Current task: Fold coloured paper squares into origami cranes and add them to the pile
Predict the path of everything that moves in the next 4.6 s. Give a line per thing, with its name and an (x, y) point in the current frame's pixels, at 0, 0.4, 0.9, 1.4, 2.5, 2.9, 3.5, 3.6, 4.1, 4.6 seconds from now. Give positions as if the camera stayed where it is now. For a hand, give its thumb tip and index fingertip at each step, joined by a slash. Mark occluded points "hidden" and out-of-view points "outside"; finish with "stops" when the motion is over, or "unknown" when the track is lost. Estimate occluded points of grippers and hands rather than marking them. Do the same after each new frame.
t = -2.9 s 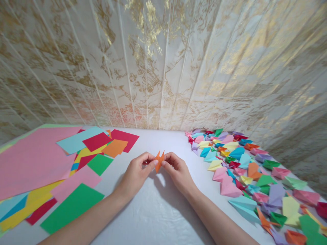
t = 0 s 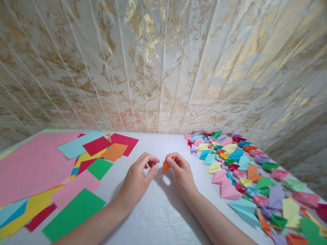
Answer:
orange origami crane: (166, 167) (161, 171) (164, 169) (166, 168) (164, 167) (164, 168) (165, 167) (167, 166) (166, 170) (165, 174)
left hand: (157, 166)/(159, 166) (159, 164)/(158, 165) (161, 165)/(157, 171) (159, 164)/(156, 170) (160, 165)/(159, 170) (160, 163)/(157, 171) (160, 166)/(159, 172) (160, 166)/(159, 171) (158, 165)/(157, 171) (158, 169)/(157, 173)
right hand: (167, 158)/(167, 161) (161, 164)/(161, 166) (160, 167)/(159, 172) (159, 166)/(159, 171) (162, 165)/(158, 167) (162, 167)/(156, 167) (160, 167)/(159, 170) (161, 166)/(160, 170) stops

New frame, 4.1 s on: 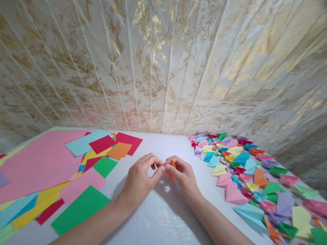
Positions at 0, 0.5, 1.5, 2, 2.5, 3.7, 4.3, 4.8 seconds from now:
orange origami crane: (170, 171) (170, 175) (167, 168) (164, 167) (162, 166) (164, 167) (164, 161) (164, 163)
left hand: (162, 165)/(162, 171) (162, 169)/(162, 174) (160, 160)/(161, 166) (162, 163)/(159, 170) (159, 160)/(158, 168) (165, 167)/(162, 173) (164, 166)/(162, 166) (163, 166)/(155, 165)
right hand: (165, 165)/(166, 168) (165, 164)/(166, 169) (168, 162)/(171, 156) (168, 163)/(165, 164) (165, 169)/(162, 164) (164, 166)/(171, 159) (163, 166)/(168, 169) (162, 168)/(163, 165)

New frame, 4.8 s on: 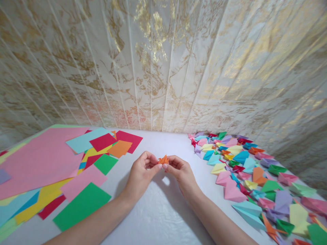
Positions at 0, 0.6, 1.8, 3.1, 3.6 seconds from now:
orange origami crane: (163, 161) (163, 167) (161, 162) (162, 170) (205, 164)
left hand: (163, 163)/(155, 162) (166, 172)/(164, 178) (164, 166)/(164, 171) (162, 170)/(165, 177) (164, 172)/(167, 175)
right hand: (162, 165)/(163, 162) (166, 161)/(165, 170) (167, 161)/(167, 163) (164, 167)/(162, 173) (205, 160)/(206, 165)

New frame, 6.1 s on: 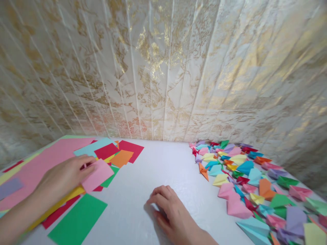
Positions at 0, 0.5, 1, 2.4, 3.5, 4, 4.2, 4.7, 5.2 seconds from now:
small pink paper square: (97, 175) (169, 191) (165, 189) (166, 190) (166, 189) (162, 195) (166, 199) (171, 209) (172, 204)
left hand: (102, 162)/(102, 165) (162, 203)/(167, 209) (151, 212)/(162, 199) (155, 214)/(166, 200) (155, 207)/(155, 201) (150, 209)/(162, 189) (154, 215)/(167, 197) (164, 239)/(169, 204) (167, 233)/(166, 207)
right hand: (162, 212)/(148, 203) (177, 203)/(172, 204) (173, 187)/(173, 189) (171, 185)/(169, 186) (186, 191)/(181, 181) (175, 198)/(170, 195) (178, 197)/(172, 202) (184, 205)/(173, 203) (180, 210)/(178, 215)

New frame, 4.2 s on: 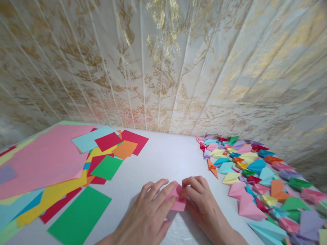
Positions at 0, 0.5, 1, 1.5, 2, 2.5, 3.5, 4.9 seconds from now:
small pink paper square: (177, 198) (181, 208) (182, 203) (181, 191) stops
left hand: (162, 212)/(176, 195) (172, 236)/(177, 201) (176, 232)/(173, 204) (172, 226)/(177, 200) (171, 219)/(178, 200) (173, 220)/(178, 202) (179, 223)/(179, 202) (169, 217)/(173, 199)
right hand: (188, 195)/(181, 200) (194, 203)/(182, 201) (189, 208)/(187, 213) (194, 196)/(191, 203) (189, 186)/(186, 190) (190, 189)/(185, 193) (190, 187)/(185, 190) (192, 195)/(184, 185)

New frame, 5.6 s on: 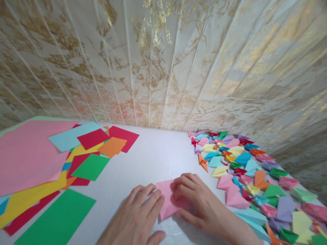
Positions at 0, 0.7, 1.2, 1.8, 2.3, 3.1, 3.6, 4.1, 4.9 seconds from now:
small pink paper square: (170, 197) (168, 188) (168, 189) (168, 188) (169, 188) (170, 188) (174, 196) (160, 200) (157, 189)
left hand: (163, 226)/(165, 201) (163, 237)/(166, 199) (166, 240)/(167, 199) (159, 240)/(167, 198) (160, 239)/(165, 199) (161, 221)/(161, 194) (170, 189)/(173, 196) (151, 201)/(158, 216) (143, 217)/(153, 197)
right hand: (181, 206)/(176, 205) (174, 182)/(172, 184) (175, 181)/(171, 182) (174, 180)/(170, 182) (169, 187)/(168, 182) (190, 192)/(178, 171) (194, 201)/(180, 179) (185, 210)/(161, 203) (165, 184)/(161, 184)

